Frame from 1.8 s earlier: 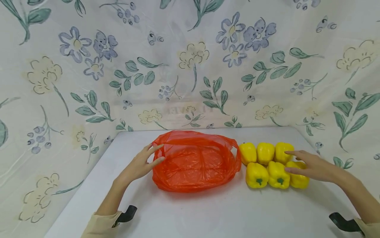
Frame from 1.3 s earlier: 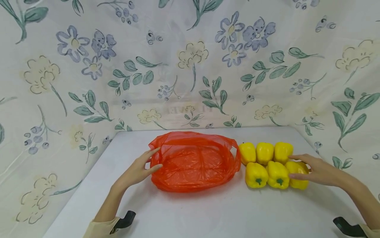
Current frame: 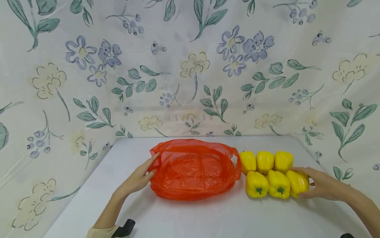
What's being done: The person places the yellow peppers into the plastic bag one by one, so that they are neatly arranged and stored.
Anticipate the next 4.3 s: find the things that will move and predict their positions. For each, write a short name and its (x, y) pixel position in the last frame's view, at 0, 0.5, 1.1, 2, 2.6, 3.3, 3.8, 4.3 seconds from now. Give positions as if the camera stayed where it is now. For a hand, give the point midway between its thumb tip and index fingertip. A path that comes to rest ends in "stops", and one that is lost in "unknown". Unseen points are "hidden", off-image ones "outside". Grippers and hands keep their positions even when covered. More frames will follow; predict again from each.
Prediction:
yellow bell pepper: (298, 183) (299, 179) (298, 166) (249, 149) (223, 145) (203, 146) (191, 153) (180, 155)
right hand: (290, 183) (292, 179) (291, 165) (242, 150) (216, 145) (195, 146) (184, 153) (173, 155)

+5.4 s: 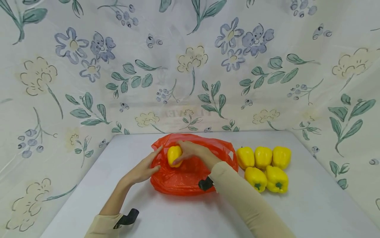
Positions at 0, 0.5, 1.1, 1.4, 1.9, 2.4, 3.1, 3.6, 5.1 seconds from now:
yellow bell pepper: (277, 180) (277, 180) (277, 180) (277, 180) (277, 180) (277, 180) (282, 178) (282, 178) (281, 166)
right hand: (169, 154) (176, 150) (207, 156) (227, 161) (260, 171) (271, 174) (271, 175) (272, 175) (271, 161)

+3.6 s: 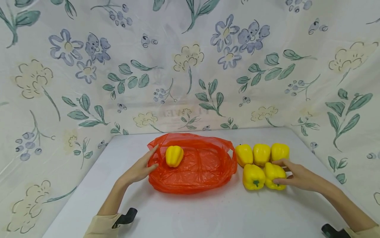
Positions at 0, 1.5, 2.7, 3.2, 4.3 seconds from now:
yellow bell pepper: (275, 176) (273, 163) (236, 144) (220, 142) (195, 145)
right hand: (270, 173) (268, 159) (230, 141) (213, 139) (189, 142)

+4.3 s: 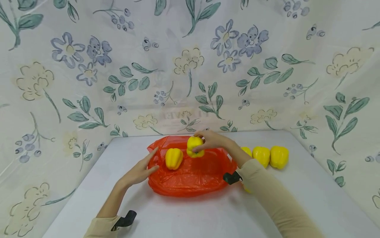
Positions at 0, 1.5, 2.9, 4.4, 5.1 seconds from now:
yellow bell pepper: (195, 147) (187, 157) stops
yellow bell pepper: (247, 188) (247, 188) (247, 188) (255, 179) (255, 181)
right hand: (189, 144) (181, 154) (224, 148) (250, 177) (250, 178)

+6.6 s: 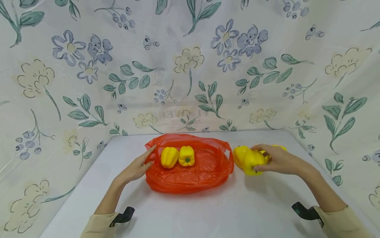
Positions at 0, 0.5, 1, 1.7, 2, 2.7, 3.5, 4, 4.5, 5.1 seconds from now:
yellow bell pepper: (254, 163) (247, 146) (230, 141) (212, 144) (208, 143) (204, 146) (203, 150) (204, 152) stops
right hand: (249, 160) (241, 145) (225, 139) (207, 141) (203, 141) (198, 144) (197, 148) (198, 150) (199, 151) (209, 144)

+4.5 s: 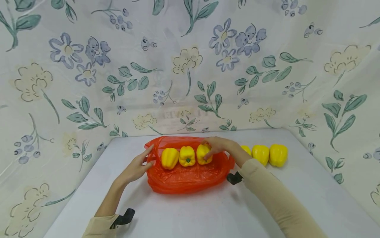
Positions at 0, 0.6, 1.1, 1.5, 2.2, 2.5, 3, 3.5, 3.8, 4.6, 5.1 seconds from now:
yellow bell pepper: (278, 155) (278, 155) (278, 155) (278, 155) (276, 155) (276, 154) (275, 154) (277, 148) (279, 141) (252, 134) (231, 136)
right hand: (198, 151) (209, 144) (235, 141) (263, 149) (268, 153) (268, 154) (268, 153) (271, 147) (272, 140) (243, 133) (222, 135)

